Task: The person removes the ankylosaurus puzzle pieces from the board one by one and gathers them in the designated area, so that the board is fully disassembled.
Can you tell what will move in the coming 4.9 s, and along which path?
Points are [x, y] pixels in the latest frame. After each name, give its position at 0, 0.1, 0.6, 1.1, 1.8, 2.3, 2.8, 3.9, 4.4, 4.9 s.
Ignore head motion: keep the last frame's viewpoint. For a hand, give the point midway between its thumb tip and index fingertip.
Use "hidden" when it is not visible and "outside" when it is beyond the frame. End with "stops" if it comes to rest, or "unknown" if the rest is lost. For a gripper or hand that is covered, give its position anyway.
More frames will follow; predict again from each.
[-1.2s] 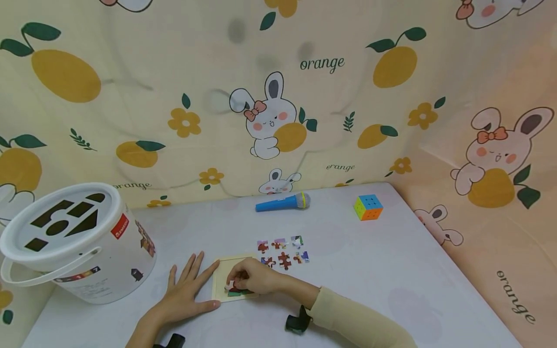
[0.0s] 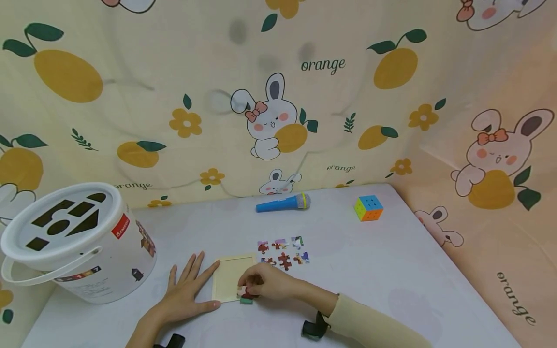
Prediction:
red and green puzzle edge piece: [245, 294] [249, 293] [270, 284] [285, 281] [287, 282] stops
right hand: [248, 289] [252, 287] [272, 277] [286, 274] [288, 277] [289, 279] [278, 279] [252, 279] stops

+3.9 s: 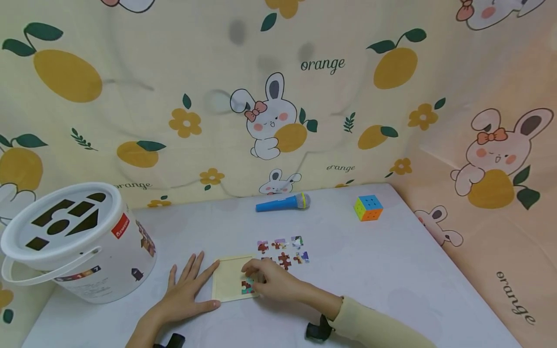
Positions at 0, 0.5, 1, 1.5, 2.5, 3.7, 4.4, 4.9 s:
teal and red puzzle corner piece: [247, 286] [247, 286] [247, 286] [246, 287] [255, 288] [287, 265] [307, 274] [310, 279]
right hand: [252, 279] [252, 280] [252, 278] [250, 282] [257, 283] [290, 259] [309, 266] [311, 272]

